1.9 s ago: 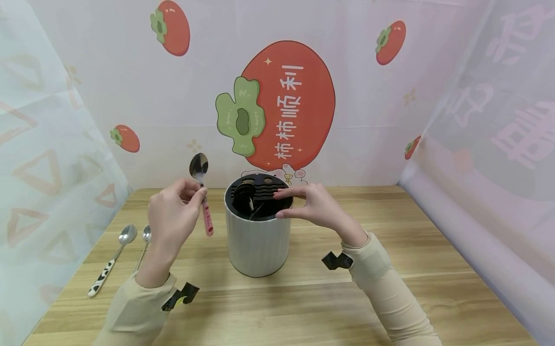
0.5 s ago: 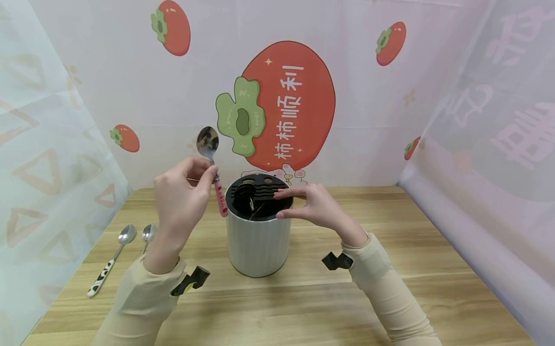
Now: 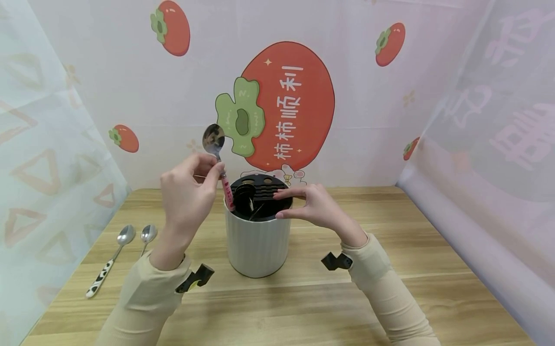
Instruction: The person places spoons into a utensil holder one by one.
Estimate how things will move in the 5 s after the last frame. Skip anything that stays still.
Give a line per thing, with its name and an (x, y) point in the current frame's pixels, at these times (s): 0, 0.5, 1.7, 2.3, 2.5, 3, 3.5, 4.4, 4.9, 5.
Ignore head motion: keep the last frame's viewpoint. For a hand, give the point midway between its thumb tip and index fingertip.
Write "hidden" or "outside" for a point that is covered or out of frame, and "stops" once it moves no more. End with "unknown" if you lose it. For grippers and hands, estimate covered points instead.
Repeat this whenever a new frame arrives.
pink-handled spoon: (222, 169) (226, 173) (229, 179) (230, 181) (231, 181) (234, 186) hidden hidden hidden hidden
left hand: (217, 165) (223, 168) (227, 177) (229, 180) (229, 183) (232, 190) (220, 190) (199, 204) (190, 212) (188, 213)

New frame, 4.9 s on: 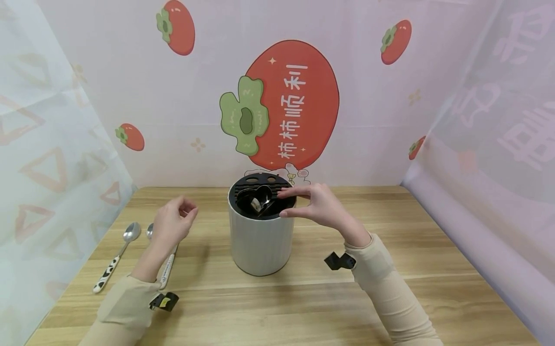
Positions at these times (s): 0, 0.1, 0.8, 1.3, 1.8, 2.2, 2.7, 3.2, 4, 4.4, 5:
left hand: (194, 210) (193, 211) (185, 222) (182, 228) (178, 236) (175, 241) (173, 248) stops

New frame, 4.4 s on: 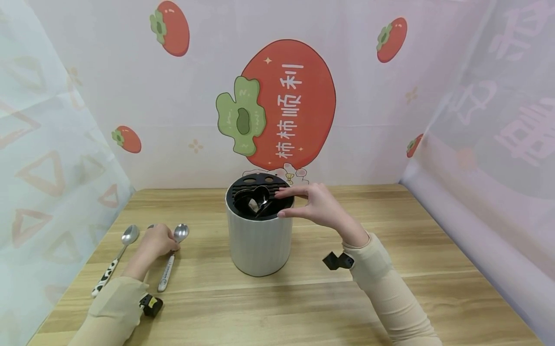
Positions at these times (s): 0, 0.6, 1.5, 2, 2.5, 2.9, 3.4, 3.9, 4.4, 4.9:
white-handled spoon: (172, 257) (173, 257) (176, 257) (176, 256) (175, 253) (176, 249) (178, 243) (182, 237) (186, 230) (191, 222)
left hand: (173, 251) (174, 251) (175, 251) (177, 250) (176, 246) (176, 241) (180, 232) (183, 225) (189, 219) (191, 211)

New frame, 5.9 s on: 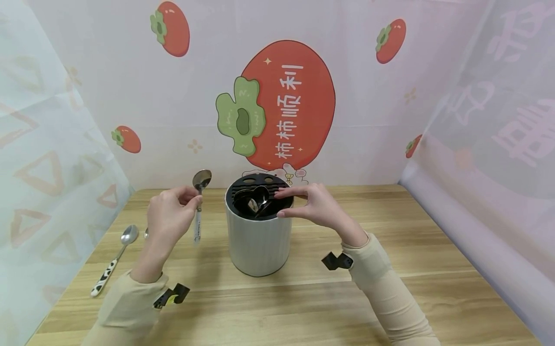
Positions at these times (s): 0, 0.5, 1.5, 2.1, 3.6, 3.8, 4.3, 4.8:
white-handled spoon: (199, 208) (202, 202) (209, 194) (212, 186) (226, 174) (228, 176) (229, 181) (231, 185)
left hand: (198, 198) (201, 194) (206, 185) (209, 178) (223, 165) (225, 169) (227, 174) (229, 179)

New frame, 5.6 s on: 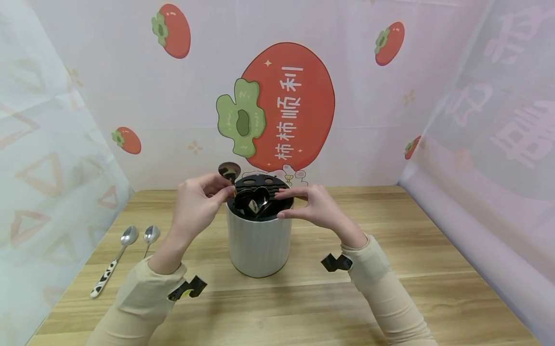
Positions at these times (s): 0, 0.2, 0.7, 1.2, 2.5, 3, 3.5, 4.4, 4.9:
left hand: (233, 189) (232, 191) (232, 193) (229, 193) (190, 202) (178, 211) (163, 219) (150, 234) (142, 242)

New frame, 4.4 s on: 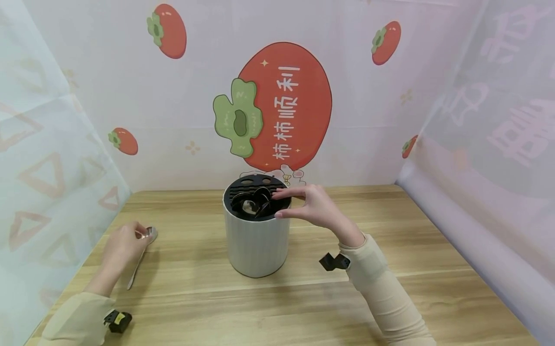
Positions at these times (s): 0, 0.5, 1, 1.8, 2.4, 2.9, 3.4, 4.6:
left hand: (147, 235) (139, 244) (136, 254) stops

